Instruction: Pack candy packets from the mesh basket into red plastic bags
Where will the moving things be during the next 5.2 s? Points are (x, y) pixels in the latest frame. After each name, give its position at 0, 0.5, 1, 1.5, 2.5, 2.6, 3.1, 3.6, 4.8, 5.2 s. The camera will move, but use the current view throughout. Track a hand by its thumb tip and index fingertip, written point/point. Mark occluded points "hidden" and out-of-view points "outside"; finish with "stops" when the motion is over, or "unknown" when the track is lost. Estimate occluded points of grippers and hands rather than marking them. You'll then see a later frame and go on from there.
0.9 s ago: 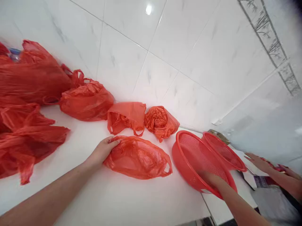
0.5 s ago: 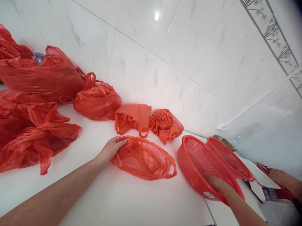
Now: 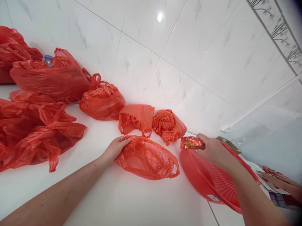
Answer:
red mesh basket: (212, 177) (212, 177) (212, 177) (212, 177) (213, 170) (214, 170) (213, 171) (208, 166) stops
red and gold candy packets: (192, 143) (143, 159) (143, 159) (143, 159) (143, 159) (143, 159) (143, 159) (143, 159) hidden hidden
red and gold candy packet: hidden hidden hidden (192, 156) (149, 157) (149, 157) (149, 157) (149, 157) hidden hidden
left hand: (133, 139)/(134, 140) (133, 139)/(133, 141) (134, 140)/(135, 142) (135, 140)/(134, 141) (135, 141)/(135, 142) (135, 141)/(135, 142) (134, 141)/(134, 142) (128, 161)/(131, 139) (109, 169)/(118, 130) (135, 127)/(138, 128)
right hand: (199, 151)/(199, 149) (161, 146)/(162, 136) unknown

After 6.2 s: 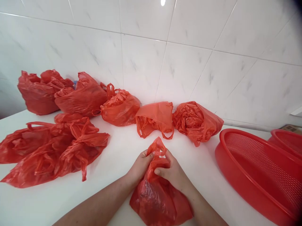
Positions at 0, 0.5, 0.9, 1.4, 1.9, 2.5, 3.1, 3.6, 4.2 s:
red plastic bag: (159, 191) (165, 190) (166, 188) (165, 188) (169, 188) (168, 164) (166, 159) (158, 165) (62, 143)
left hand: (159, 154)/(160, 157) (164, 165)/(160, 144) (156, 157)/(159, 162) (157, 159)/(160, 161) (159, 162)/(163, 165) (146, 150)/(150, 153) (165, 176)/(160, 142) (145, 159)/(151, 160) (77, 145)/(58, 129)
right hand: (154, 170)/(154, 152) (166, 151)/(165, 149) (174, 153)/(171, 152) (169, 159)/(167, 147) (172, 160)/(167, 154) (192, 145)/(197, 145) (170, 157)/(169, 144) (167, 158)/(161, 152) (167, 154)/(164, 152)

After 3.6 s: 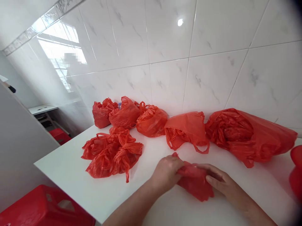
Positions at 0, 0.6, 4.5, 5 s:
red plastic bag: (194, 180) (116, 148) (121, 146) (121, 146)
left hand: (179, 171)/(185, 174) (124, 150)/(114, 138) unknown

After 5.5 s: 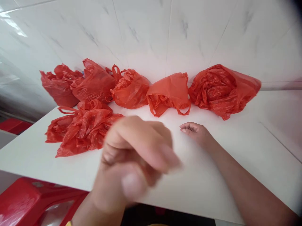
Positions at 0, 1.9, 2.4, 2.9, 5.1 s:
red plastic bag: hidden (173, 125) (167, 116) (172, 124) (188, 132)

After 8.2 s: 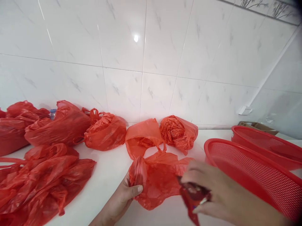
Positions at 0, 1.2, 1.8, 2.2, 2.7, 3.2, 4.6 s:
red plastic bag: (158, 179) (150, 172) (149, 172) (147, 181) (149, 193) (150, 194) (151, 189)
left hand: (143, 187)/(147, 165) (126, 173)/(129, 155) (113, 165)/(115, 150) (113, 164)/(115, 148) (129, 171)/(132, 160) (136, 178)/(138, 167) (136, 177)/(133, 179)

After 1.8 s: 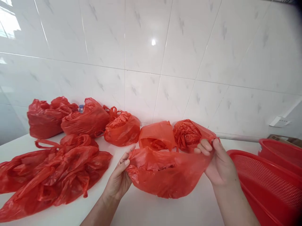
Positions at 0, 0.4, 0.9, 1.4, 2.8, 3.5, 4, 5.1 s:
red plastic bag: (166, 173) (164, 181) (165, 194) (164, 195) (166, 190) (171, 186) (170, 190) (96, 144)
left hand: (130, 160)/(132, 146) (131, 159)/(132, 144) (146, 169)/(148, 159) (151, 177)/(153, 166) (152, 175)/(148, 177) (157, 180)/(155, 176) (161, 201)/(165, 173) (93, 145)/(86, 143)
right hand: (213, 137)/(214, 146) (182, 144)/(170, 146) (145, 178)/(144, 165) (152, 158)/(152, 167) (163, 156)/(157, 155) (174, 151)/(172, 153) unknown

